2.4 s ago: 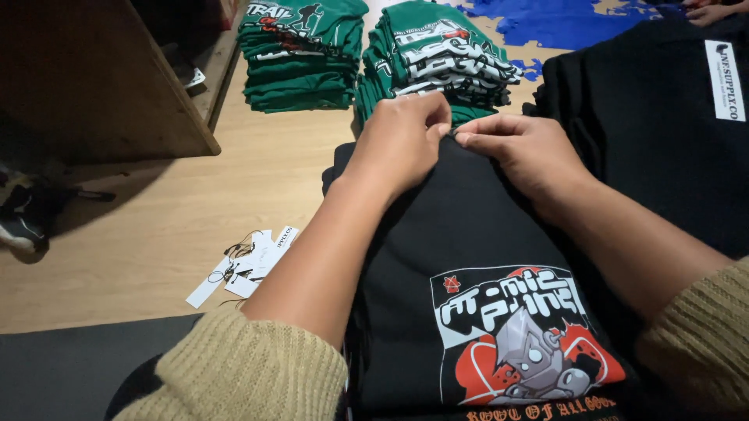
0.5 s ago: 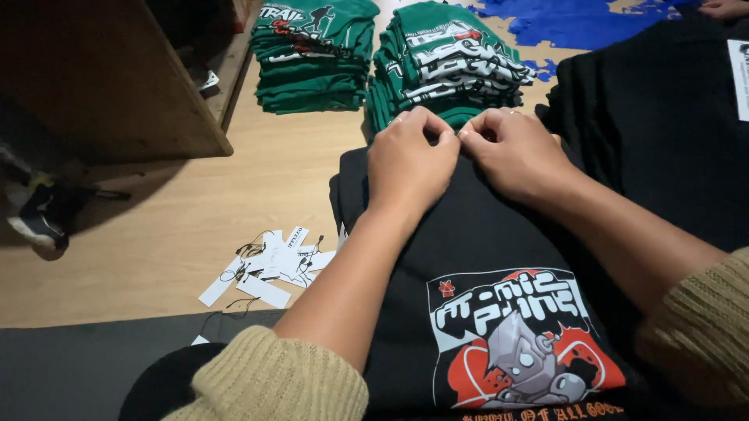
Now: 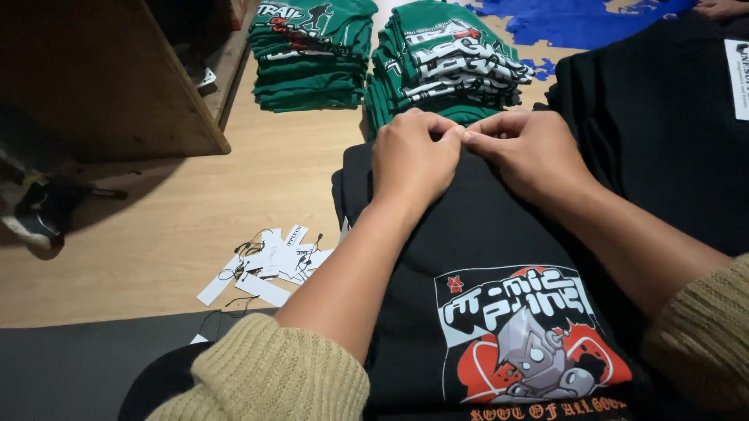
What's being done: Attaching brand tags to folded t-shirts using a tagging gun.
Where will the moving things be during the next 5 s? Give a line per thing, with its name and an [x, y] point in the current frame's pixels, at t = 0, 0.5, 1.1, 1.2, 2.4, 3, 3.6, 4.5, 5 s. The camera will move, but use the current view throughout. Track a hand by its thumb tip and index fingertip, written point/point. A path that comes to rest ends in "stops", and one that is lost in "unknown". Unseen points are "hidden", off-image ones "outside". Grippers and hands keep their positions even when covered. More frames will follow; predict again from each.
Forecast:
left hand: [448, 138]/[455, 143] [447, 136]/[450, 146] [450, 136]/[462, 143] [453, 136]/[467, 144] [460, 136]/[461, 143] [456, 139]/[462, 150] [455, 136]/[461, 150] [429, 140]/[401, 136] [507, 111]/[472, 101]
right hand: [466, 142]/[471, 141] [465, 142]/[468, 145] [475, 145]/[479, 146] [477, 146]/[481, 147] [477, 142]/[481, 135] [481, 143]/[482, 138] [494, 140]/[493, 139] [504, 115]/[502, 119] [507, 119]/[505, 123]

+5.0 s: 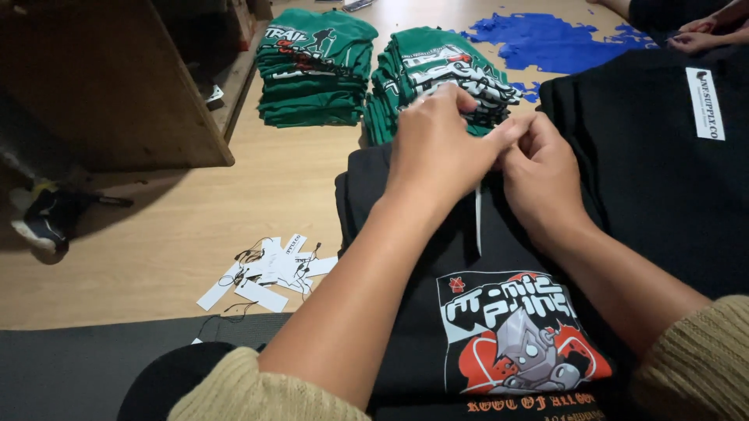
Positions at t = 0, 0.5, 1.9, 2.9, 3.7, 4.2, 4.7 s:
white brand hang tag: [479, 220] [483, 202] [469, 173] [472, 178] [471, 176] stops
left hand: [497, 127]/[464, 117] [516, 206]/[460, 179] [452, 158]/[458, 146] [482, 157]/[455, 150] [461, 156]/[452, 147] [453, 153]/[451, 150] [447, 155]/[448, 153]
right hand: [497, 134]/[495, 138] [531, 131]/[525, 129] [490, 154]/[485, 156] [488, 153]/[487, 159] [492, 164]/[486, 149] [492, 174]/[486, 154] [493, 156]/[495, 160]

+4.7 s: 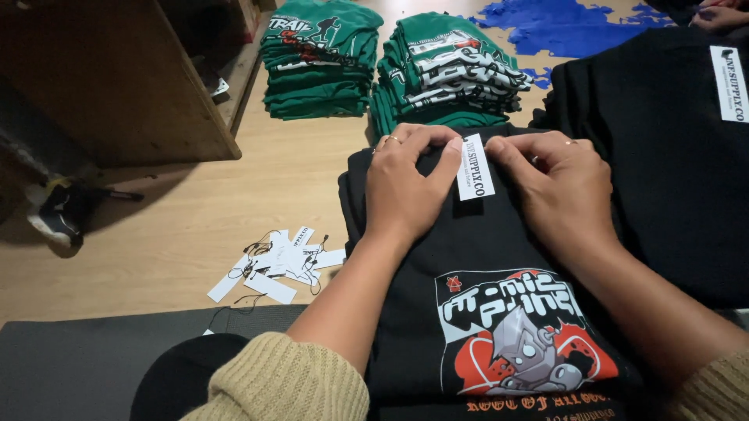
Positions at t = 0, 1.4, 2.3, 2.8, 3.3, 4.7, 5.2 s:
left hand: [452, 150]/[454, 147] [445, 147]/[450, 146] [448, 150]/[449, 147] [448, 148]/[449, 146] [437, 144]/[449, 141] [442, 163]/[479, 145] [468, 169]/[473, 148]
right hand: [500, 150]/[502, 153] [501, 171]/[492, 166] [487, 190]/[498, 197] [486, 181]/[511, 167] [493, 166]/[492, 145] [492, 187]/[485, 166] [490, 179]/[481, 175]

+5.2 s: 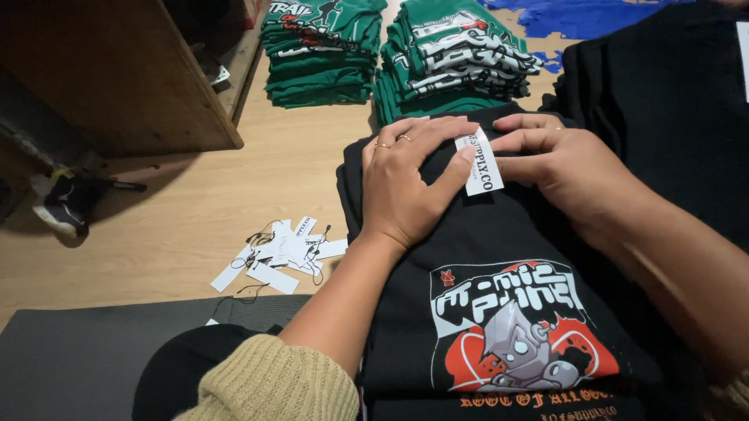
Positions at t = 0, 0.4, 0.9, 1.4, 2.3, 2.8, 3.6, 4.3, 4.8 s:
left hand: [468, 156]/[474, 134] [464, 158]/[470, 134] [466, 159]/[470, 134] [473, 149]/[447, 106] [464, 91]/[466, 82] [474, 119]/[464, 125] [477, 125]/[466, 129] [432, 124]/[442, 101] [448, 119]/[460, 104]
right hand: [492, 167]/[483, 163] [489, 168]/[484, 166] [507, 151]/[491, 167] [519, 123]/[509, 111] [517, 114]/[502, 111] [491, 125]/[490, 125] [561, 111]/[576, 87] [536, 119]/[518, 107] [520, 144]/[493, 134]

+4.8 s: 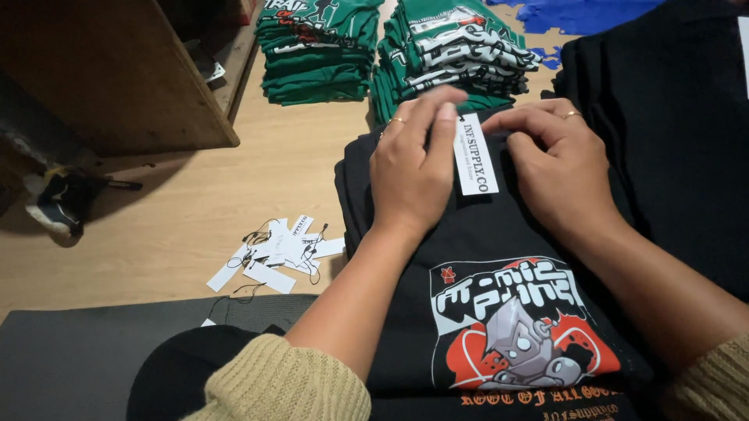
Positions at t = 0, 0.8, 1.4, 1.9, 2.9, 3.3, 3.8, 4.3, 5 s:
left hand: [447, 117]/[458, 101] [447, 122]/[460, 123] [440, 129]/[458, 130] [456, 136]/[458, 129] [455, 136]/[458, 129] [456, 136]/[457, 131] [458, 138]/[460, 128] [460, 138]/[456, 114] [427, 114]/[420, 123]
right hand: [519, 141]/[492, 131] [518, 141]/[484, 136] [484, 165]/[489, 153] [496, 163]/[490, 160] [499, 163]/[494, 166] [497, 153]/[487, 143] [514, 156]/[515, 141] [517, 111]/[519, 115] [524, 130]/[510, 107]

